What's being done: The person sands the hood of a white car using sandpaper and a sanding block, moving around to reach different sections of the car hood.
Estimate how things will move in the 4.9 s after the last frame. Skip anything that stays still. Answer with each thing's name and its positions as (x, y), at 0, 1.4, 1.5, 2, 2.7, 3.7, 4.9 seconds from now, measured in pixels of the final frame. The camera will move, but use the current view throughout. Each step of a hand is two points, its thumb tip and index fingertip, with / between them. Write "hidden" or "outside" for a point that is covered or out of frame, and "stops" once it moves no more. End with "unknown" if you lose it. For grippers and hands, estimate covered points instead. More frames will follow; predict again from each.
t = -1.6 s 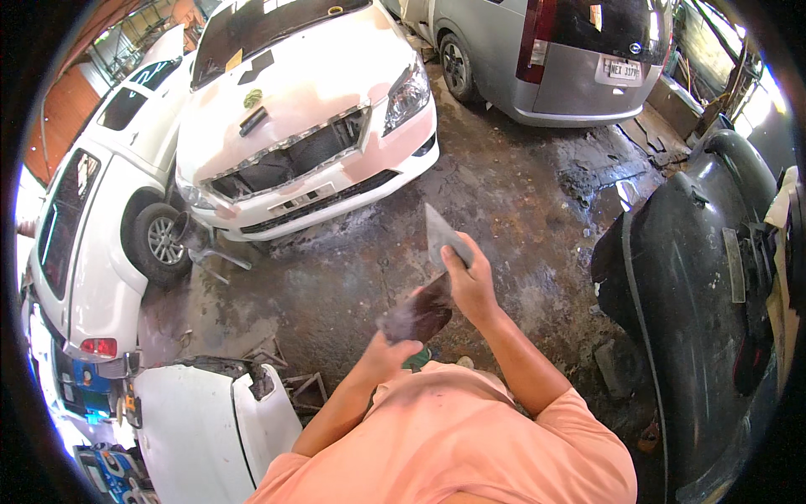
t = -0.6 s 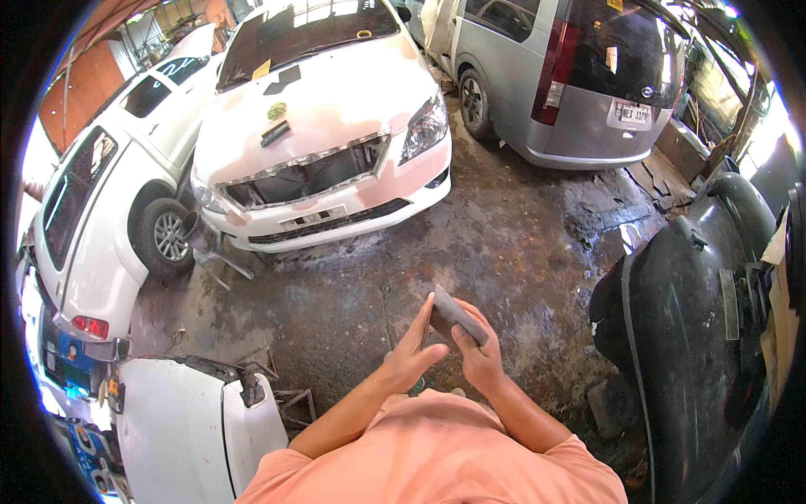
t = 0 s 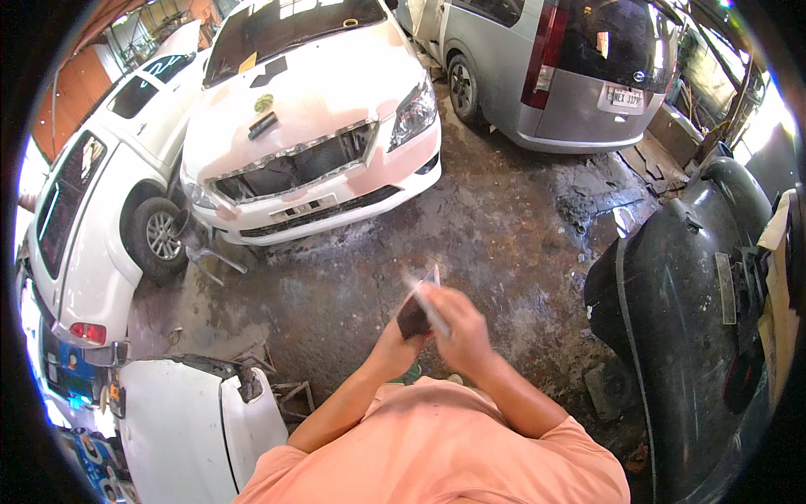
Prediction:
stained metal putty spreader: (414, 315) (401, 311) (405, 318) (398, 314) (419, 311) (416, 296) (383, 350)
plain gray metal putty spreader: (428, 306) (468, 327) (471, 326) (486, 284) (491, 280) (474, 312) (516, 365)
left hand: (427, 332)/(430, 300) (382, 308)/(394, 302) (384, 312)/(396, 306) (392, 328)/(402, 308) (419, 332)/(420, 307) (400, 316)/(416, 293) (376, 356)/(379, 354)
right hand: (430, 326)/(420, 303) (461, 336)/(459, 313) (464, 328)/(462, 306) (496, 306)/(489, 278) (495, 272)/(508, 255) (488, 331)/(487, 313) (527, 367)/(524, 369)

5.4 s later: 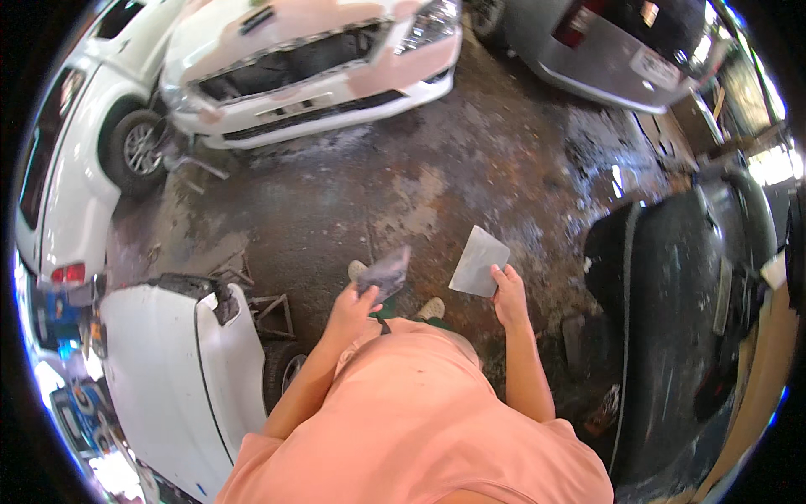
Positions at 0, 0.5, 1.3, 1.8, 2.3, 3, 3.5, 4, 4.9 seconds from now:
stained metal putty spreader: (384, 275) (276, 213) (177, 246) (172, 225) (156, 236) (162, 224) (173, 233) (159, 260) (145, 230)
plain gray metal putty spreader: (479, 262) (337, 198) (170, 194) (154, 256) (154, 260) (143, 226) (155, 209) (147, 209) (153, 217)
left hand: (375, 287)/(380, 276) (270, 226)/(283, 219) (179, 251)/(174, 235) (180, 229)/(173, 215) (168, 240)/(153, 230) (171, 228)/(153, 214) (178, 236)/(169, 224) (148, 268)/(159, 258) (142, 251)/(149, 239)
right hand: (495, 268)/(489, 265) (346, 200)/(342, 195) (169, 176)/(165, 183) (159, 234)/(141, 236) (158, 248)/(142, 246) (145, 231)/(138, 228) (157, 209)/(155, 201) (144, 205)/(145, 199) (142, 205)/(147, 208)

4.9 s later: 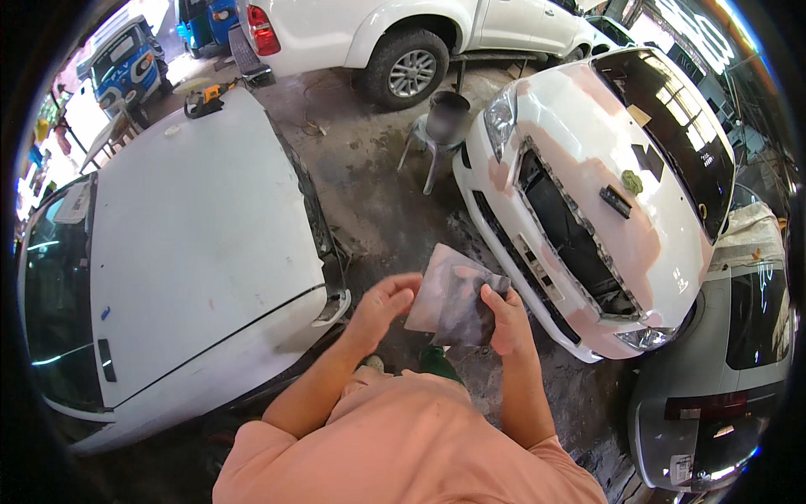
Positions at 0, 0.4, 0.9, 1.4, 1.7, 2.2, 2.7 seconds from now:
stained metal putty spreader: (443, 290) (445, 314) (522, 270) (453, 282) (346, 276) (228, 278) (222, 273)
plain gray metal putty spreader: (471, 309) (470, 326) (531, 297) (454, 294) (348, 279) (229, 280) (222, 274)
left hand: (414, 295)/(422, 281) (429, 282)/(434, 285) (444, 324)/(434, 330) (429, 315)/(427, 294) (328, 290)/(328, 282) (220, 290)/(216, 291) (199, 276)/(204, 289)
right hand: (483, 286)/(469, 276) (478, 307)/(466, 297) (550, 280)/(539, 270) (478, 277)/(458, 272) (418, 290)/(416, 287) (481, 353)/(483, 357) (472, 220)/(474, 226)

